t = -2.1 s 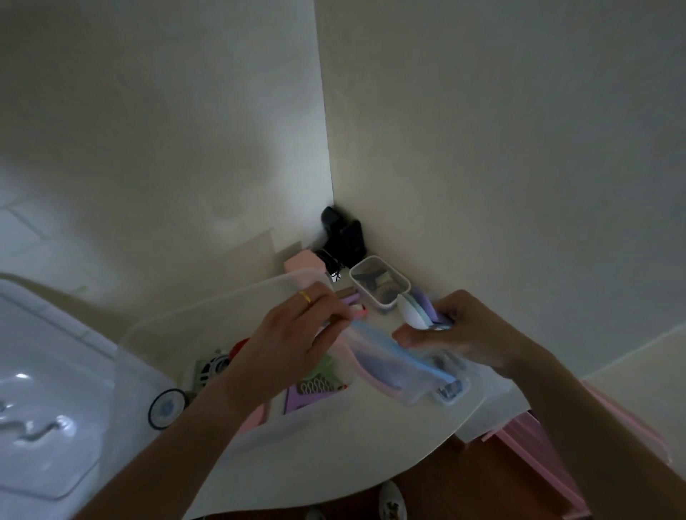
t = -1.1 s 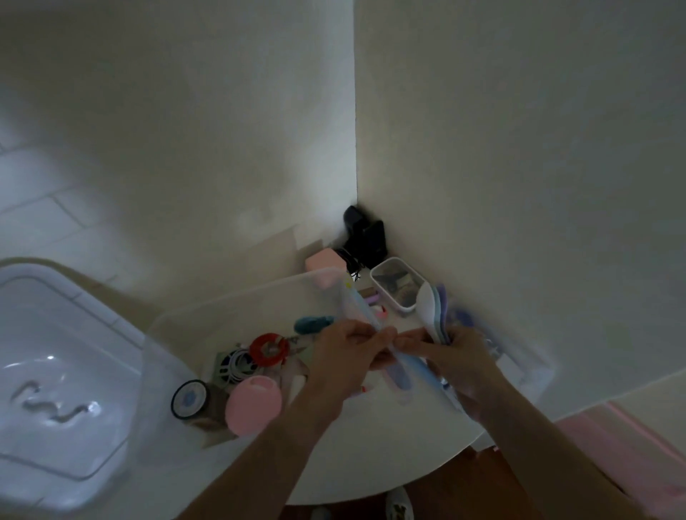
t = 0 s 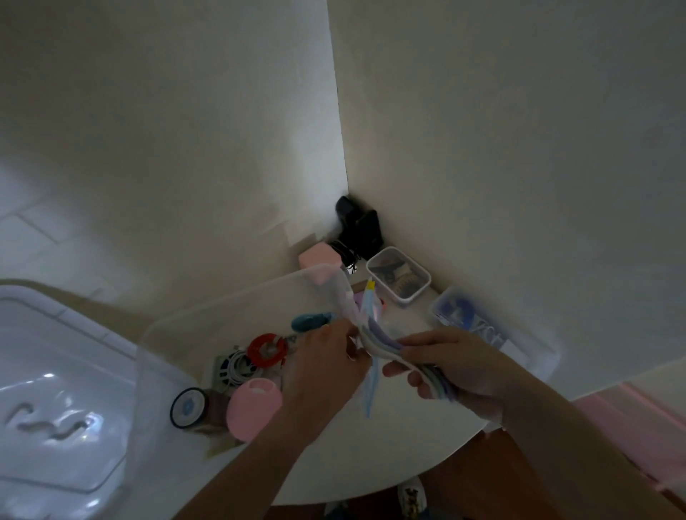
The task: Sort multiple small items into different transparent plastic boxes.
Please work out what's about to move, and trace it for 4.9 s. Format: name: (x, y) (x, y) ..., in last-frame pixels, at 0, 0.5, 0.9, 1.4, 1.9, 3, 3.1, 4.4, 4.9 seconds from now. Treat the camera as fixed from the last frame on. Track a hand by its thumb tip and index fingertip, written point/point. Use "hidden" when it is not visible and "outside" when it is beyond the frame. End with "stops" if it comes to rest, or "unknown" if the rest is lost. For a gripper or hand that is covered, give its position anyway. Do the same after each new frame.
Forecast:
clear zip bag with blue seal: (370, 348) (364, 348) (382, 352) (404, 350) (401, 357) (412, 348) (408, 354) (420, 350) (462, 385)
bunch of pastel plastic spoons: (403, 357) (394, 372) (397, 366) (407, 357) (404, 375) (408, 361) (405, 367) (413, 364) (455, 390)
left hand: (363, 345)/(353, 347) (346, 342)/(348, 351) (369, 341)/(370, 343) (390, 345)/(393, 343) (374, 334)/(375, 326) (356, 320)/(364, 331) (359, 322)/(365, 336) (373, 303)/(381, 311) (451, 370)/(424, 371)
right hand: (401, 353)/(386, 353) (394, 368)/(371, 375) (407, 385)/(392, 384) (407, 362)/(394, 350) (398, 339)/(400, 326) (457, 344)/(459, 324) (446, 342)/(447, 320) (430, 361)/(420, 341) (461, 390)/(460, 374)

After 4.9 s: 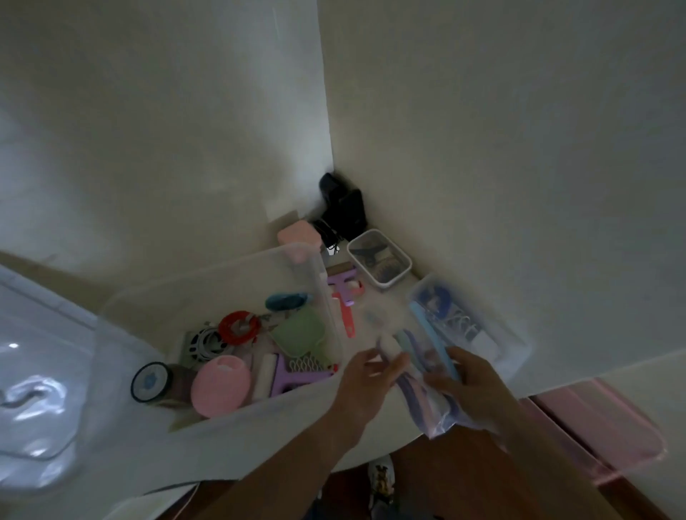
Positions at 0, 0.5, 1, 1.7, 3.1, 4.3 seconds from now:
clear zip bag with blue seal: (427, 375) (382, 375) (365, 396) stops
bunch of pastel plastic spoons: (418, 381) (378, 379) (367, 403) stops
small green dustpan: (301, 335) (301, 335) (301, 335) (301, 335) (290, 279) (258, 374)
left hand: (416, 360)/(391, 359) (369, 391)/(367, 377) (265, 362)/(273, 359) (225, 383)/(235, 363) (240, 350)/(244, 339) (234, 382)/(239, 346)
right hand: (425, 380)/(426, 363) (381, 383)/(390, 367) (320, 341)/(318, 324) (292, 382)/(290, 386) (296, 291)/(299, 293) (269, 362)/(270, 356)

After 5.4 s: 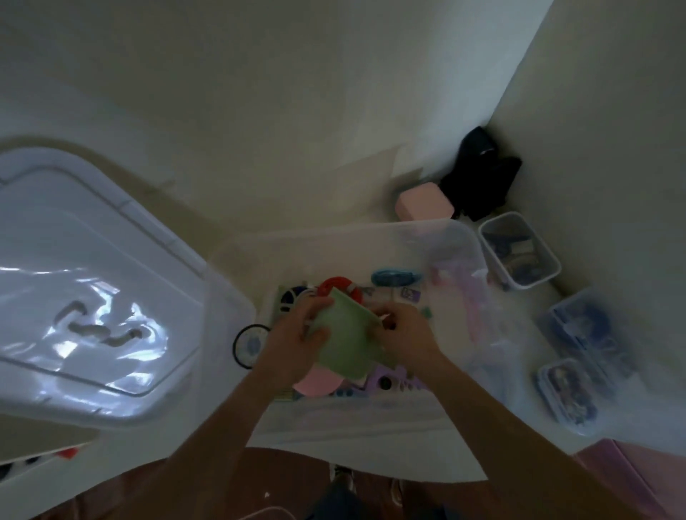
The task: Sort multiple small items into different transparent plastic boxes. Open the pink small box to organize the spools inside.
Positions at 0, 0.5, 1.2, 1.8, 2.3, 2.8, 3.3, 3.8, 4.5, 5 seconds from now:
small green dustpan: (347, 336) (383, 342) stops
small pink hinged box: (424, 206) (424, 206) (436, 193) (434, 186) (326, 317) (294, 309) (325, 321) (336, 281) (348, 279) (351, 289)
small black-capped pale spool: (386, 319) (457, 296) (465, 205) (566, 223) (440, 348) (425, 356) (408, 365) hidden hidden (391, 272)
left hand: (324, 326)/(331, 301) (396, 256)/(389, 242) (435, 214)/(418, 172) (428, 213)/(402, 167) (347, 346)/(319, 274) (301, 295)/(323, 301) (320, 308)/(355, 295) (377, 339)/(294, 236) (312, 253)/(327, 244) (322, 261)/(332, 252)
right hand: (371, 323)/(367, 319) (427, 293)/(428, 283) (447, 210)/(452, 196) (486, 205)/(499, 158) (380, 305)/(379, 300) (320, 366)/(316, 363) (312, 357)/(368, 271) (368, 326)/(369, 290) (392, 307)/(411, 278) (389, 276)/(380, 222)

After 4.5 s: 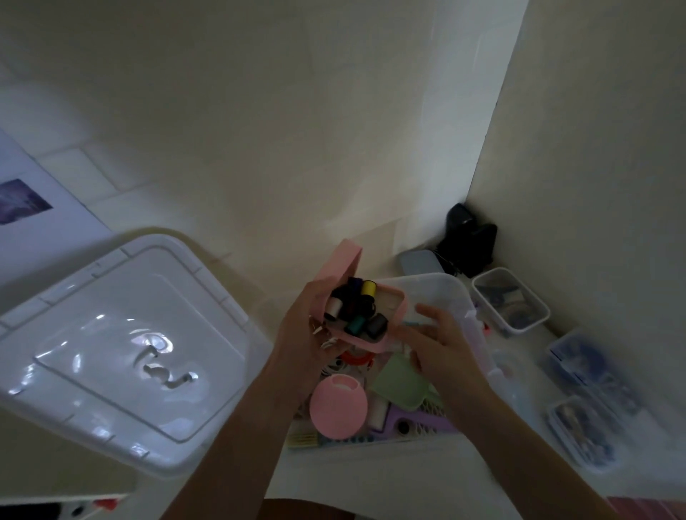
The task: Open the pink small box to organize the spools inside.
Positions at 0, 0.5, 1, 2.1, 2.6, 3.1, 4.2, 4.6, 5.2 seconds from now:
small pink hinged box: (361, 307) (364, 314) (356, 299) (340, 302) (348, 309) (369, 329) (340, 340) (340, 343) (344, 348)
small dark spool: hidden hidden hidden hidden hidden (389, 328) (363, 340) (354, 345) (355, 348)
left hand: (337, 286)/(346, 283) (343, 292)/(349, 289) (342, 300)/(361, 292) (323, 291)/(349, 283) (330, 299)/(358, 284) (349, 322)/(345, 329) (317, 346)/(317, 324) (323, 353)/(317, 326) (327, 359)/(324, 328)
right hand: (394, 326)/(407, 306) (390, 304)/(381, 267) (353, 357)/(383, 255) (383, 312)/(338, 243) (404, 312)/(357, 242) (395, 290)/(375, 275) (352, 351)/(348, 337) (355, 351)/(352, 335) (341, 367)/(339, 350)

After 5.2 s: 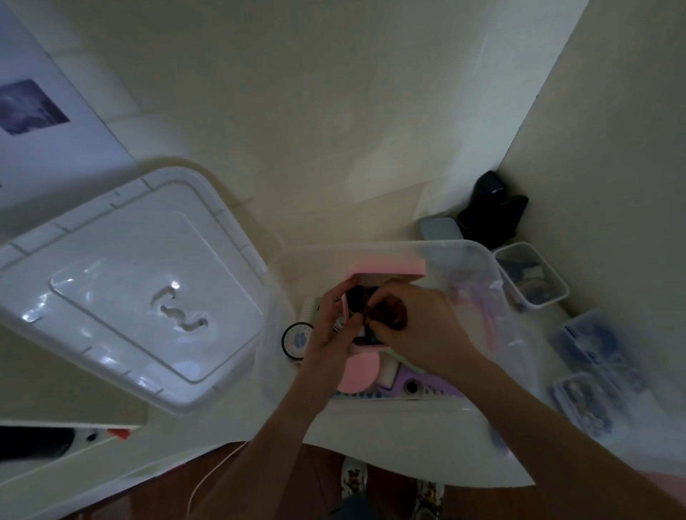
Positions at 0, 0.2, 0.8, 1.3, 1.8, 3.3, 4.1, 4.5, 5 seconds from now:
small pink hinged box: (378, 305) (379, 307) (370, 305) (378, 305) (380, 303) (388, 310) (390, 310) (393, 316) (385, 316)
small dark spool: (389, 306) (390, 307) (415, 300) (396, 307) hidden hidden hidden hidden hidden
small yellow-tipped spool: hidden hidden (364, 311) (375, 311) (376, 309) (388, 316) (392, 316) (385, 320) (377, 324)
left hand: (357, 314)/(355, 283) (353, 314)/(353, 284) (350, 311)/(344, 282) (362, 316)/(352, 283) (363, 316)/(354, 281) (368, 336)/(369, 288) (369, 327)/(367, 289) (374, 332)/(370, 292) (372, 341)/(361, 295)
right hand: (374, 323)/(372, 306) (377, 314)/(384, 298) (416, 312)/(412, 287) (394, 308)/(393, 299) (413, 304)/(416, 295) (381, 326)/(386, 313) (403, 318)/(393, 315) (396, 327)/(384, 333) (435, 310)/(416, 306)

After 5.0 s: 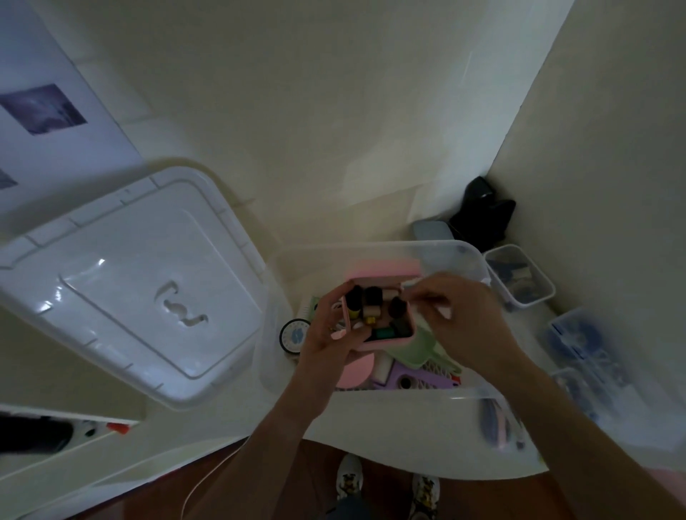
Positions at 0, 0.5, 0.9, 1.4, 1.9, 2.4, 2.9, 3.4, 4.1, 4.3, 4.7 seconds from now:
small pink hinged box: (378, 307) (371, 306) (359, 262) (379, 359) (428, 438) (419, 430) (419, 430) (423, 432) (477, 329) (479, 306) (451, 280)
small black-capped pink spool: (405, 382) (405, 382) (405, 382) (405, 382) (405, 382) (405, 382) (411, 372) (417, 361) (519, 280) (550, 204) (563, 194)
small yellow-tipped spool: (371, 314) hidden hidden hidden hidden hidden hidden hidden hidden (471, 316) (447, 301)
left hand: (366, 330)/(356, 287) (345, 321)/(337, 303) (346, 263)/(330, 246) (361, 381)/(343, 346) (418, 452)/(404, 432) (407, 436)/(391, 418) (415, 453)/(388, 401) (416, 461)/(397, 410) (455, 379)/(411, 283) (442, 353)/(405, 254) (438, 341)/(403, 242)
right hand: (424, 300)/(407, 296) (398, 299)/(393, 282) (381, 262)/(383, 235) (404, 383)/(411, 350) (444, 456)/(446, 433) (423, 365)/(417, 361) (421, 380)/(425, 380) (419, 367)/(415, 360) (521, 382)/(495, 301) (531, 254)/(525, 225) (572, 211)/(563, 201)

